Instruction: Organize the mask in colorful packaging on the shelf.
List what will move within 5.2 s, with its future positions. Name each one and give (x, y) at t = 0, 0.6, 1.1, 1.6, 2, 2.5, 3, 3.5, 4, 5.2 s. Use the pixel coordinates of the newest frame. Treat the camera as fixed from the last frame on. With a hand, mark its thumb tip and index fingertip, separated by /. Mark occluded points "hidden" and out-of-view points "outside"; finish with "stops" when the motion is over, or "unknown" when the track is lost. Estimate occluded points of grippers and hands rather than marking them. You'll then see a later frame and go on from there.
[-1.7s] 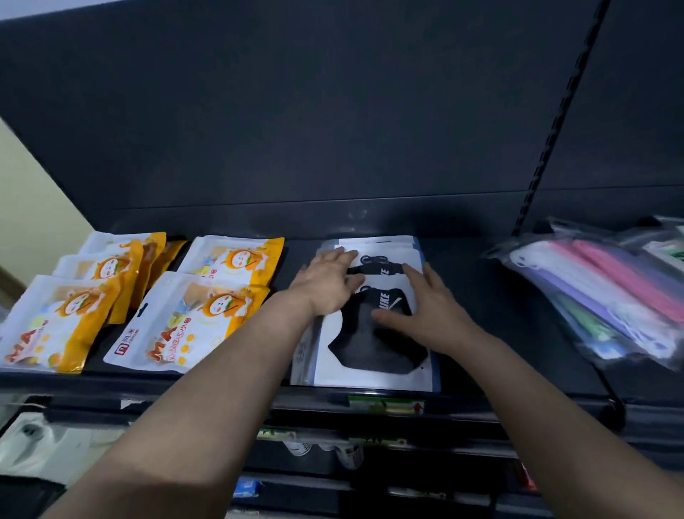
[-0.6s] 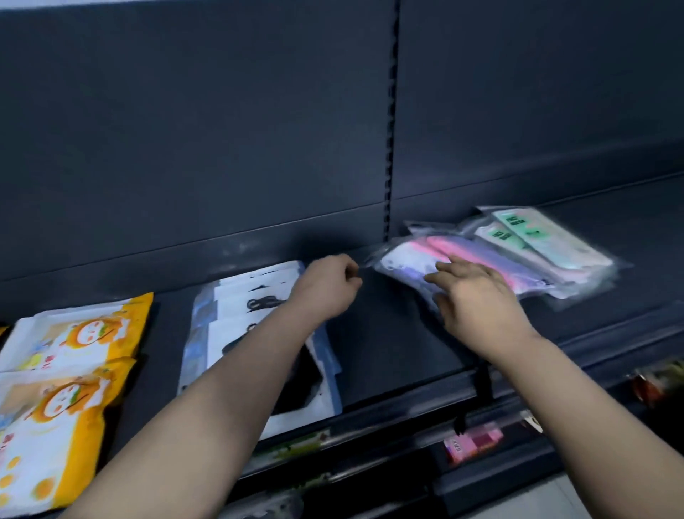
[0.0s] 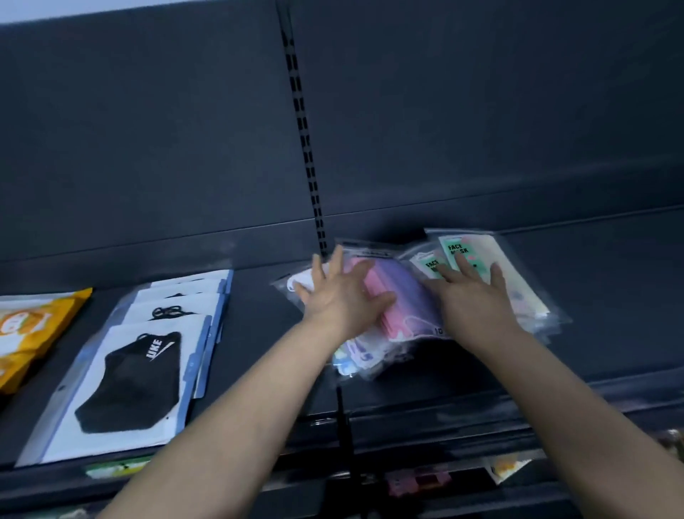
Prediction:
stack of black mask packs: (137, 366) (137, 366) (137, 366) (137, 366) (137, 366) (160, 361) (179, 355) (196, 352) (185, 351) (185, 351)
stack of orange and white mask packs: (30, 334) (30, 334) (30, 334) (30, 334) (30, 334) (30, 334) (30, 334) (30, 334) (30, 334) (31, 377)
white mask pack with pink and purple edges: (333, 312) (359, 305) (350, 304) (385, 299) (382, 299) (382, 299) (382, 299) (382, 299) (382, 299) hidden
pink and purple mask pack: (398, 297) (403, 299) (396, 292) (429, 291) (445, 287) (445, 287) (445, 287) (445, 287) (445, 287) hidden
pale yellow face mask pack: (494, 273) (554, 265) stops
pastel rainbow face mask pack: (436, 268) (500, 257) (508, 268) stops
left hand: (393, 295)/(372, 255) (407, 310)/(403, 277) (356, 293)/(307, 275) (393, 293)/(338, 269) (276, 304)/(263, 287) (136, 340)/(107, 319) (155, 326)/(139, 311) (174, 323)/(160, 307) (94, 336)/(84, 316) outside
right hand: (433, 305)/(419, 271) (497, 294)/(473, 277) (399, 313)/(394, 284) (426, 312)/(427, 292) (347, 321)/(333, 297) (163, 369)/(173, 323) (176, 368)/(192, 319) (200, 366)/(212, 316) (145, 361)/(143, 336) outside/(14, 330)

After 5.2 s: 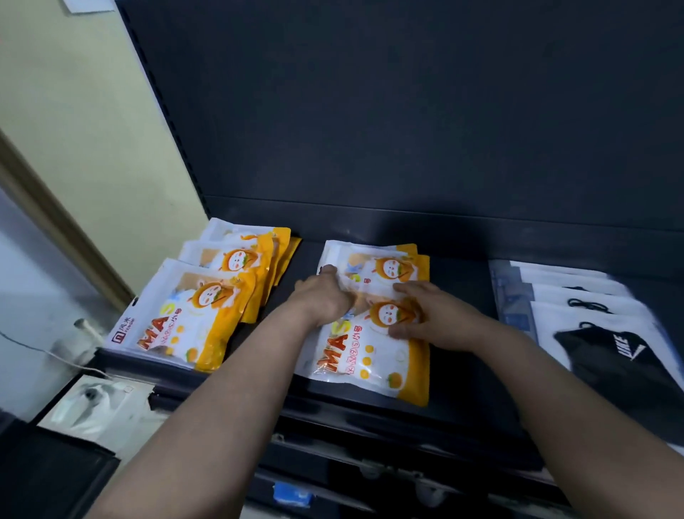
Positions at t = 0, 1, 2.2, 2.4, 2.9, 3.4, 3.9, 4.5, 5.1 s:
stack of orange and white mask packs: (367, 323) (372, 331) outside stops
left hand: (356, 295)/(334, 271) (349, 303)/(346, 276) outside outside outside outside outside outside outside
right hand: (385, 329)/(392, 281) (370, 323)/(377, 282) outside outside outside outside outside outside outside

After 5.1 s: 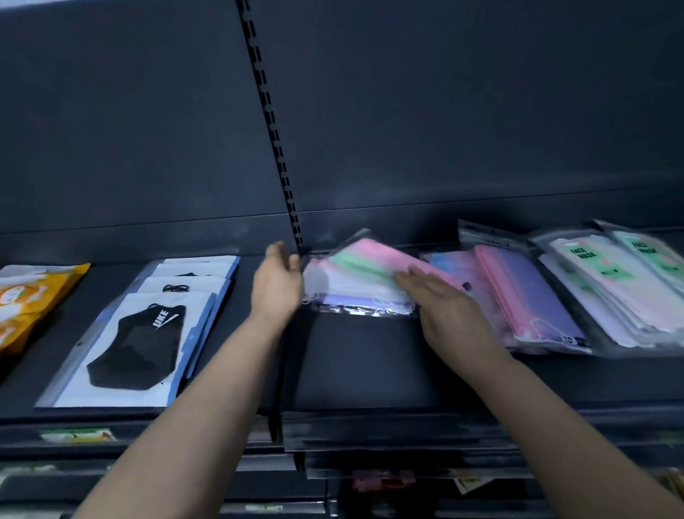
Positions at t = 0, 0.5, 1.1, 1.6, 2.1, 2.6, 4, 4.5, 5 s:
pink and purple mask pack: (526, 294) (526, 294) (526, 294) (532, 290) (377, 284) (357, 318) (320, 300) stops
green and pink mask pack: (390, 268) (347, 316) (340, 290) (350, 289) stops
blue and pink mask pack: (462, 273) (462, 273) (462, 273) (462, 273) (462, 273) (462, 273) (373, 332) (349, 359) (362, 358)
left hand: (291, 256)/(281, 244) (318, 354)/(336, 294) (336, 326)/(332, 271) (436, 273)/(434, 262) (329, 277)/(305, 258) (315, 357)/(329, 297) (310, 344)/(293, 303) (297, 391)/(298, 309) (400, 307)/(407, 293)
right hand: (439, 314)/(401, 277) (359, 345)/(353, 305) (375, 317)/(364, 277) (537, 329)/(530, 301) (443, 337)/(408, 310) (384, 345)/(356, 322) (410, 358)/(400, 349) (381, 385)/(367, 336) (485, 349)/(468, 329)

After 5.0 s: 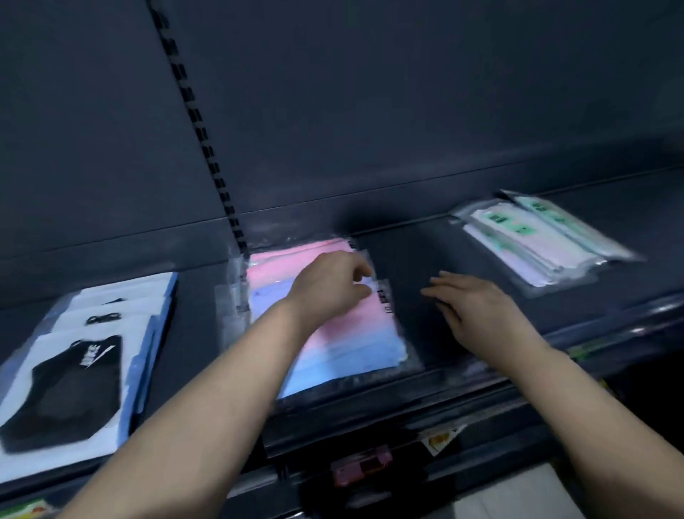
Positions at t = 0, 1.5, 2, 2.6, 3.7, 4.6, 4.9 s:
pale yellow face mask pack: (572, 227) (513, 197) (490, 223) (488, 226) (457, 218) stops
pastel rainbow face mask pack: (532, 235) (532, 235) (591, 235) (595, 233) (464, 244) (465, 229) (465, 229)
pale blue face mask pack: hidden hidden hidden hidden (634, 214) (536, 241) (526, 256)
left hand: (366, 286)/(368, 272) (434, 223)/(422, 207) (455, 257)/(452, 233) (513, 216)/(493, 211) (520, 224)/(504, 212) (462, 266)/(436, 248) (491, 302)/(466, 248)
right hand: (445, 310)/(427, 295) (535, 250)/(525, 204) (546, 254)/(527, 227) (603, 238)/(591, 213) (575, 236)/(562, 205) (532, 277)/(505, 258) (524, 286)/(498, 263)

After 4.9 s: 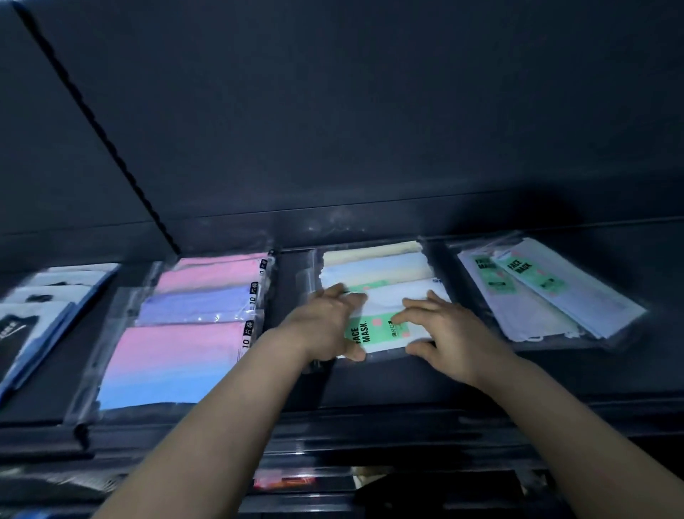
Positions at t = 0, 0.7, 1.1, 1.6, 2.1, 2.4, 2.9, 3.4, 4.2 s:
pale blue face mask pack: (393, 316) (381, 301) (381, 301) (381, 301) (381, 301) (381, 301) (381, 301) (386, 289) (378, 284)
pale green and lilac face mask pack: (569, 287) (573, 285) (571, 273) (418, 297) (387, 342) (377, 336) (387, 309) (386, 320) (377, 313)
pale lilac face mask pack: (511, 302) (506, 301) (500, 287) (408, 325) (383, 361) (388, 360) (388, 340) (385, 360) (376, 363)
left hand: (361, 356)/(365, 289) (490, 277)/(484, 276) (487, 274)/(484, 273) (374, 339)/(358, 316) (318, 327)/(311, 299) (337, 390)/(341, 348) (345, 369)/(339, 314) (358, 355)/(316, 306) (351, 303)/(325, 297)
right hand: (404, 345)/(387, 313) (545, 322)/(568, 282) (589, 308)/(565, 259) (493, 323)/(462, 283) (414, 417)/(380, 388) (421, 366)/(444, 317) (421, 358)/(440, 313) (412, 324)/(449, 289) (395, 306)/(417, 272)

